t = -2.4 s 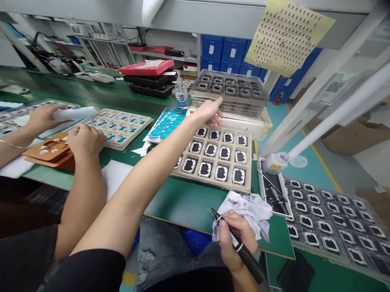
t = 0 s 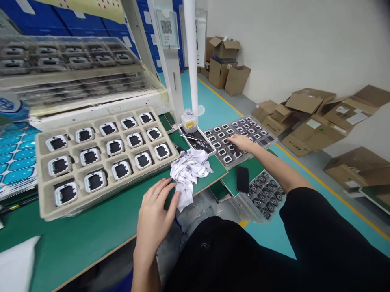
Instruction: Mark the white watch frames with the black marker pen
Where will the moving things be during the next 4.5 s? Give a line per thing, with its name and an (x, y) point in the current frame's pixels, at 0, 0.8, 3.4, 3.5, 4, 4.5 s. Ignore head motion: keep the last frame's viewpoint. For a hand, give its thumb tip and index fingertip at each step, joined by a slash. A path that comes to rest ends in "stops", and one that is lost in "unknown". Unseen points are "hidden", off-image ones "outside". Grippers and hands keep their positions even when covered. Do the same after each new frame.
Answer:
black marker pen: hidden (264, 142) hidden (185, 145) (188, 151) (192, 159)
clear plastic tray of watch frames: (227, 144) (250, 138) (117, 132) (113, 135) (112, 141) (118, 142)
white watch frame: hidden hidden (65, 177) (62, 179) (63, 185) (69, 189)
white watch frame: hidden hidden (98, 164) (93, 170) (87, 175) (93, 175)
white watch frame: hidden hidden (122, 155) (120, 158) (118, 163) (123, 164)
left hand: (178, 193)/(177, 185) (222, 191)/(223, 193) (21, 168)/(26, 157) (31, 181)/(37, 166) (54, 209)/(52, 214) (57, 212)/(51, 205)
right hand: (230, 148)/(229, 142) (260, 140)/(257, 136) unknown

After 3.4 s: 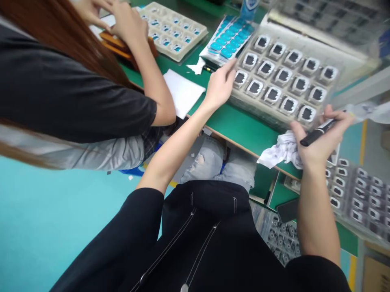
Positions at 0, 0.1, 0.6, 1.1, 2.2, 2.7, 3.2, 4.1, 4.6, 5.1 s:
black marker pen: hidden (318, 135) (318, 142) (308, 150) (310, 149) (343, 162) (324, 158) (291, 151) stops
clear plastic tray of watch frames: (283, 77) (285, 77) (284, 81) (278, 87) (285, 79) stops
white watch frame: (240, 79) (241, 78) (241, 82) (235, 87) (245, 88) (262, 135) (261, 135) (260, 137) (257, 139) (257, 140)
left hand: (247, 55)/(244, 51) (241, 66)/(239, 61) (224, 90)/(219, 92) (221, 93)/(219, 87) (247, 92)/(244, 88) (267, 143)/(261, 132) (262, 143)/(265, 131) (262, 143)/(264, 133) (259, 142)/(260, 137) (258, 143)/(259, 138)

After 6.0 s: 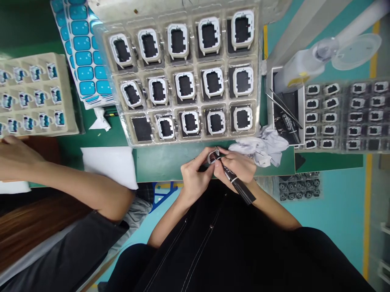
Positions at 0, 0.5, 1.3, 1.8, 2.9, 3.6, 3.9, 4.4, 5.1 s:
black marker pen: (236, 182) (233, 181) (239, 175) (243, 175) (251, 176) (251, 173) (252, 175) (253, 182) (249, 177)
left hand: (215, 160)/(216, 152) (215, 160)/(214, 151) (217, 161)/(214, 152) (222, 163)/(215, 149) (227, 169)/(218, 148) (227, 168)/(221, 153) (228, 169)/(221, 149) (225, 168)/(218, 144) (225, 164)/(219, 141)
right hand: (216, 160)/(216, 168) (214, 160)/(213, 167) (217, 158)/(218, 166) (220, 159)/(222, 165) (227, 160)/(235, 161) (229, 159)/(235, 161) (233, 162)/(237, 163) (229, 167)/(234, 165) (230, 161)/(236, 158)

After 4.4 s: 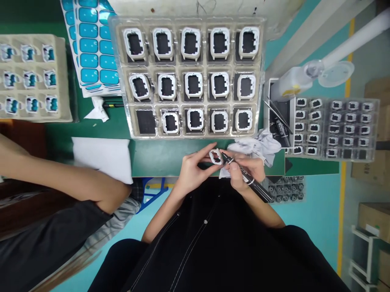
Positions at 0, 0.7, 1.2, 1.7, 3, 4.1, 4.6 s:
black marker pen: (249, 178) (245, 175) (249, 175) (249, 174) (250, 174) (241, 173) (240, 176)
white watch frame: (216, 157) (216, 152) (217, 153) (150, 127) hidden (145, 121) (145, 121)
white watch frame: (171, 122) (171, 122) (171, 122) (171, 122) (168, 127) (212, 155) (212, 156)
left hand: (223, 166)/(217, 143) (222, 162)/(218, 141) (224, 161)/(219, 142) (165, 137)/(147, 107) (174, 139)/(176, 137) (218, 161)/(214, 149) (215, 160)/(216, 149)
right hand: (227, 164)/(231, 163) (228, 159)/(234, 156) (231, 158)/(238, 154) (231, 157)/(237, 154) (233, 157)/(237, 154) (222, 158)/(226, 160) (219, 160)/(221, 161)

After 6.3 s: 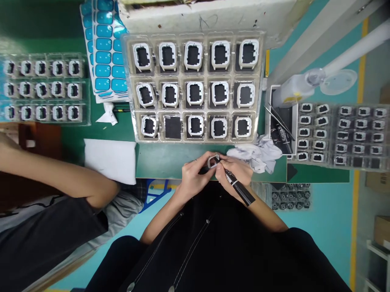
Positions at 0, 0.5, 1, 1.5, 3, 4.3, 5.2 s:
black marker pen: (236, 183) (238, 180) (245, 179) (246, 178) (240, 181) (240, 181) (254, 181)
white watch frame: (213, 161) (214, 162) (215, 160) (216, 160) (215, 159) (217, 160) (209, 173)
left hand: (214, 164)/(216, 156) (218, 164)/(217, 156) (223, 168)/(217, 151) (224, 168)/(218, 151) (219, 164)/(218, 149) (217, 163)/(220, 152) (217, 183)/(210, 154)
right hand: (218, 163)/(215, 167) (220, 164)/(218, 166) (224, 164)/(227, 167) (225, 162)/(228, 163) (221, 163)/(222, 164) (221, 162)/(219, 165) (236, 164)/(237, 166)

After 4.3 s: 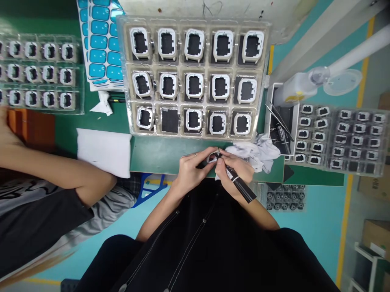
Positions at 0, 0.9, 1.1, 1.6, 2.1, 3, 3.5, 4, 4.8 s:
black marker pen: (236, 179) (250, 180) (248, 179) (247, 178) (246, 177) (240, 176) (237, 176) (230, 186) (235, 177)
white watch frame: (214, 157) (205, 170) (173, 128) hidden hidden (169, 119) stops
white watch frame: (194, 120) (194, 120) (194, 120) (194, 120) (194, 119) (211, 157) stops
left hand: (214, 160)/(217, 149) (212, 180)/(207, 150) (183, 142)/(173, 109) (197, 125)/(192, 110) (198, 126)/(193, 110) (219, 165)/(213, 149) (218, 162)/(215, 151) stops
right hand: (218, 159)/(216, 162) (233, 161)/(234, 164) (230, 161)/(232, 163) (229, 160)/(233, 161) (229, 160)/(232, 160) (223, 160)/(225, 163) (220, 160)/(218, 161) (215, 162)/(213, 166) (218, 159)/(216, 163)

